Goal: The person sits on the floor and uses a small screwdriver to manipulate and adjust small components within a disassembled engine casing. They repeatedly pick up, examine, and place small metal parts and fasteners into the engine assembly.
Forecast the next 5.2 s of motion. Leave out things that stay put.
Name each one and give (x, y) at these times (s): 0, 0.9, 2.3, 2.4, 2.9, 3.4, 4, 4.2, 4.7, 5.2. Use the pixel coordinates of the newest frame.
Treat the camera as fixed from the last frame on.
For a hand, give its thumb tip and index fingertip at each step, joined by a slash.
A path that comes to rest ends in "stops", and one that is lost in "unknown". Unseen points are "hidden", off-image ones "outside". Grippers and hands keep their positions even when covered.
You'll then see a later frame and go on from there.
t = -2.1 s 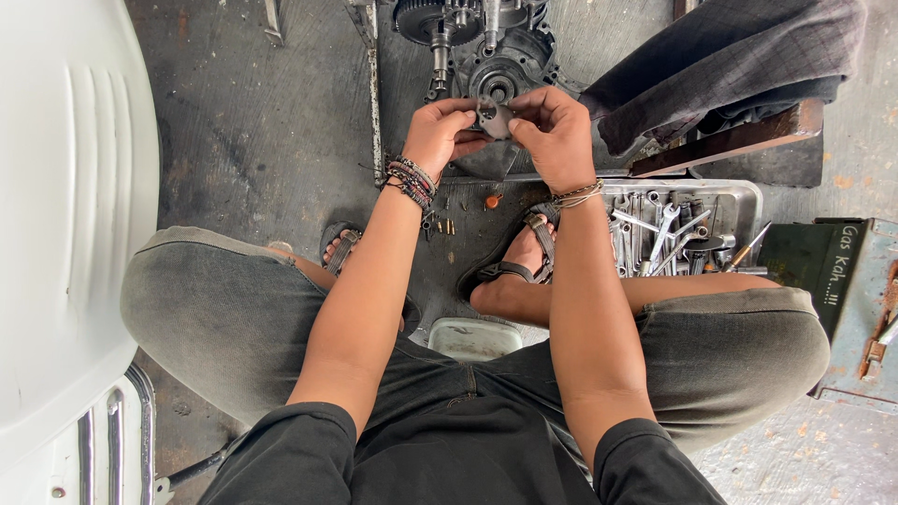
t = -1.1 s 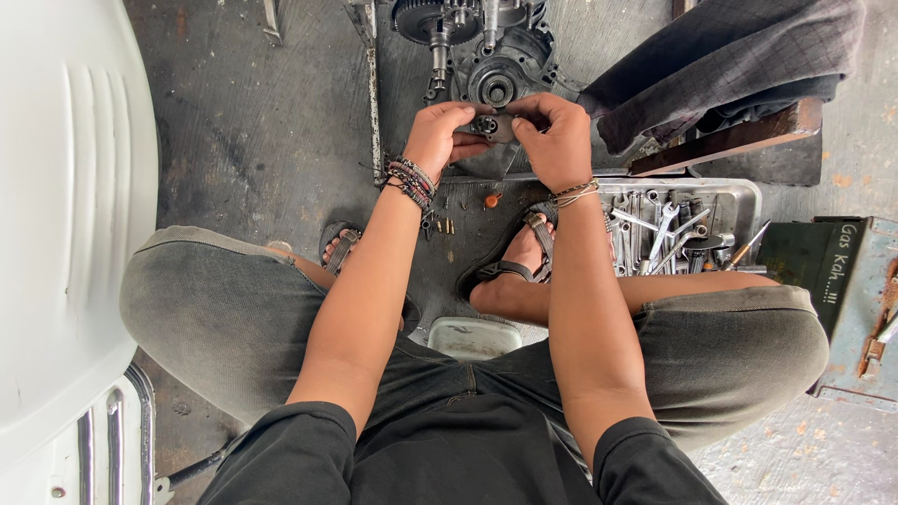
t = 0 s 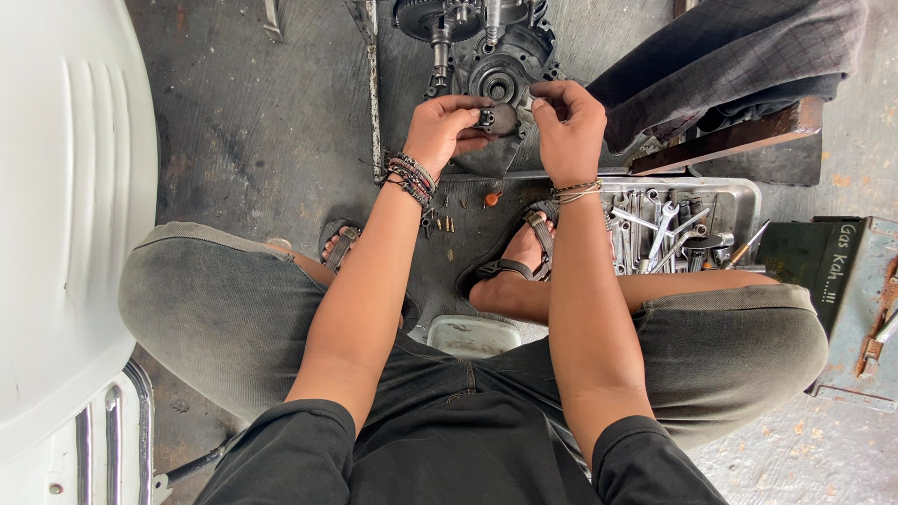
right hand: (540, 103)/(532, 92) (495, 136)/(496, 91) (495, 134)/(495, 92) (495, 134)/(495, 92) (494, 134)/(495, 93) (496, 134)/(495, 93) (496, 135)/(496, 93) (496, 133)/(497, 93) (497, 131)/(499, 91) (506, 128)/(501, 85)

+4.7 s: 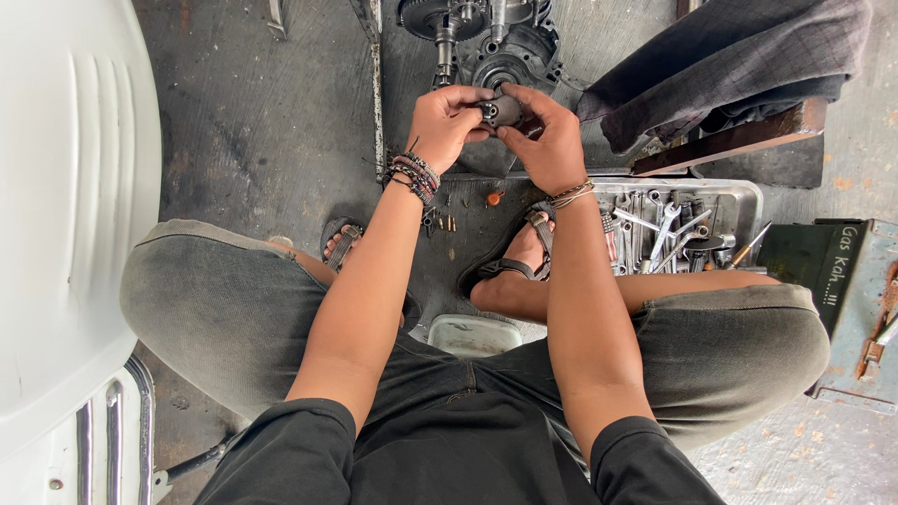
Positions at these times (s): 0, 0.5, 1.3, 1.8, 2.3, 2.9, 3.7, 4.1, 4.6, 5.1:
left hand: (479, 112)/(495, 96) (478, 114)/(495, 98) (481, 117)/(493, 94) (481, 120)/(495, 97) (476, 112)/(493, 96) (480, 114)/(493, 97) (494, 129)/(500, 97) (492, 129)/(498, 102) (491, 132)/(497, 105) (497, 134)/(501, 99)
right hand: (501, 129)/(504, 89) (510, 126)/(506, 84) (517, 124)/(514, 89) (529, 122)/(515, 95) (523, 126)/(516, 94) (522, 126)/(515, 94) (527, 121)/(517, 95) stops

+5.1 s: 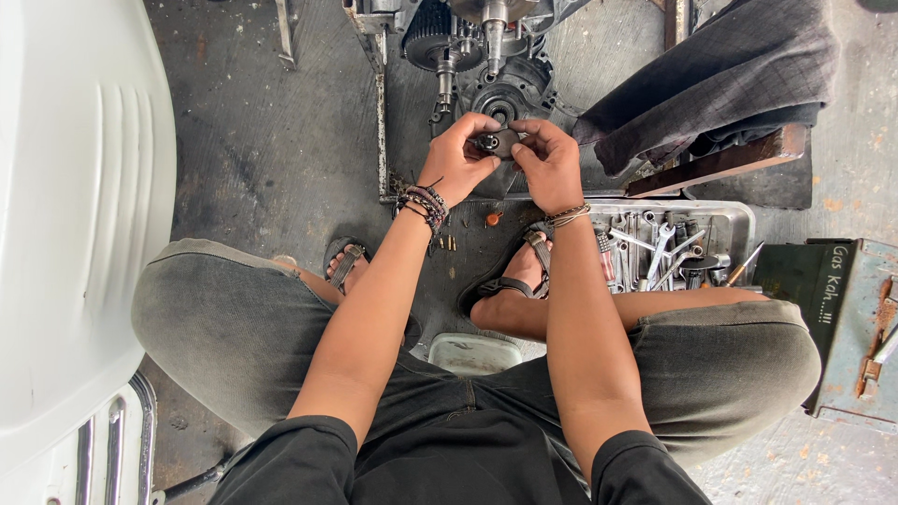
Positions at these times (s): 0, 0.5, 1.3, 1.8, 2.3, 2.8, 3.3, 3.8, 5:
flat rounded metal plate: (505, 142) (503, 143) (505, 139) (506, 139) (507, 140) (503, 165) (486, 191) (455, 190) (455, 186)
small dark cylindrical engine part: (490, 142) (487, 143) (489, 141) (490, 139) (489, 142) (494, 178) (476, 210) (451, 205) (453, 200)
left hand: (494, 157)/(497, 124) (496, 156)/(500, 125) (491, 158)/(497, 125) (500, 157)/(500, 122) (499, 154)/(502, 123) (496, 161)/(499, 152) (482, 197)/(483, 189) (449, 191)/(451, 183) (448, 187)/(451, 182)
right hand: (519, 147)/(513, 125) (517, 150)/(511, 127) (521, 147)/(513, 122) (522, 143)/(514, 120) (519, 147)/(514, 125) (519, 163)/(501, 147) (498, 194)/(491, 179) (492, 180)/(496, 191) (482, 177)/(483, 187)

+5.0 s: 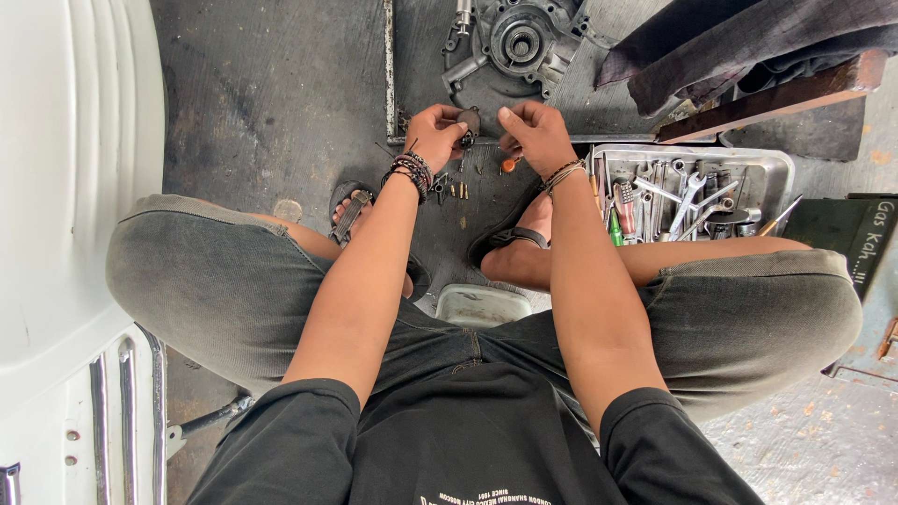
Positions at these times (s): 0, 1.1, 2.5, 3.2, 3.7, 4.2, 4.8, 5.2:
flat rounded metal plate: (469, 122) (493, 105) (496, 104) (498, 105) (501, 111) (504, 112) (502, 125) (480, 96)
small dark cylindrical engine part: (466, 139) (493, 124) (494, 123) (491, 129) (493, 132) (494, 137) (496, 146) (483, 111)
left hand: (462, 124)/(464, 118) (486, 107)/(487, 103) (485, 107)/(486, 98) (494, 103)/(492, 97) (501, 109)/(499, 104) (501, 111)/(498, 109) (505, 122)/(501, 120) (480, 83)/(475, 87)
right hand: (500, 111)/(500, 124) (502, 109)/(502, 109) (506, 109)/(507, 108) (498, 113)/(502, 107) (505, 104)/(506, 100) (515, 95)/(507, 101) (505, 105)/(505, 110) (505, 114)/(505, 120)

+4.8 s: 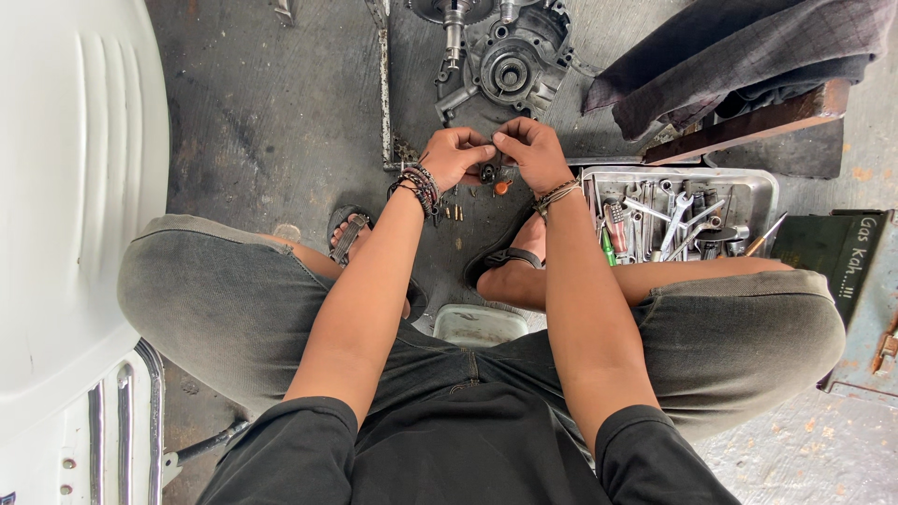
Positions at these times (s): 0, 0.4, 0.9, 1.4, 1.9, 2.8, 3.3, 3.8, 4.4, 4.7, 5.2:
flat rounded metal plate: (492, 153) (471, 126) (472, 125) (473, 128) (483, 132) (475, 128) (476, 134) (483, 128) (489, 124) (500, 129) (554, 129)
small dark cylindrical engine part: (487, 173) (473, 140) (475, 139) (474, 141) (476, 146) (471, 144) (472, 149) (484, 146) (492, 143) (502, 148) (548, 149)
left hand: (495, 150)/(491, 148) (470, 115)/(465, 118) (469, 115)/(463, 122) (473, 118)/(470, 124) (474, 122)/(471, 130) (471, 119)/(466, 127) (475, 123)/(469, 131) (475, 112)/(472, 113) (485, 132)/(484, 121) (494, 136)/(494, 122) (538, 133)/(537, 116)
right hand: (494, 134)/(495, 138) (495, 143)/(495, 148) (477, 146)/(489, 153) (490, 140)/(492, 149) (494, 124)/(498, 144) (482, 131)/(492, 145) (480, 132)/(484, 149) (488, 130)/(494, 148) (497, 127)/(502, 146) (512, 127)/(513, 147) (565, 140)/(561, 142)

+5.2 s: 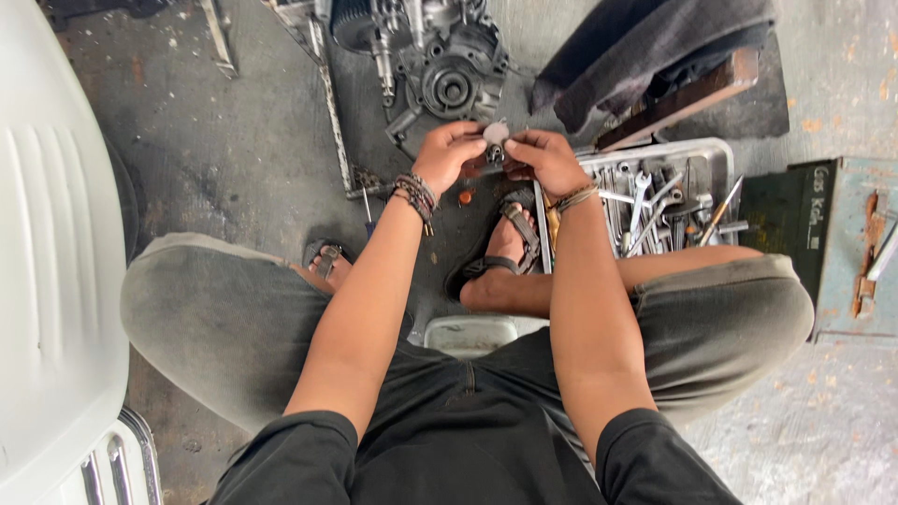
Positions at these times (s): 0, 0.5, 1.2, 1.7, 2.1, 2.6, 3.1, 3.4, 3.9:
flat rounded metal plate: (495, 133) (514, 148) (421, 180) (404, 183) (404, 178) (402, 167) (452, 123) (478, 112) (473, 115)
small dark cylindrical engine part: (494, 153) (511, 166) (421, 196) (408, 197) (409, 192) (406, 182) (455, 141) (479, 132) (475, 135)
left hand: (482, 139)/(480, 123) (503, 154)/(505, 140) (417, 183)/(416, 176) (400, 188)/(400, 181) (398, 183)/(399, 177) (398, 172)/(399, 167) (446, 129)/(443, 119) (472, 121)/(467, 109) (468, 126)/(460, 113)
right hand: (506, 143)/(504, 145) (522, 158)/(520, 158) (433, 178)/(437, 185) (436, 210)/(438, 199) (440, 203)/(438, 203) (431, 189)/(427, 188) (491, 115)/(487, 119) (516, 108)/(510, 108) (503, 109)/(500, 110)

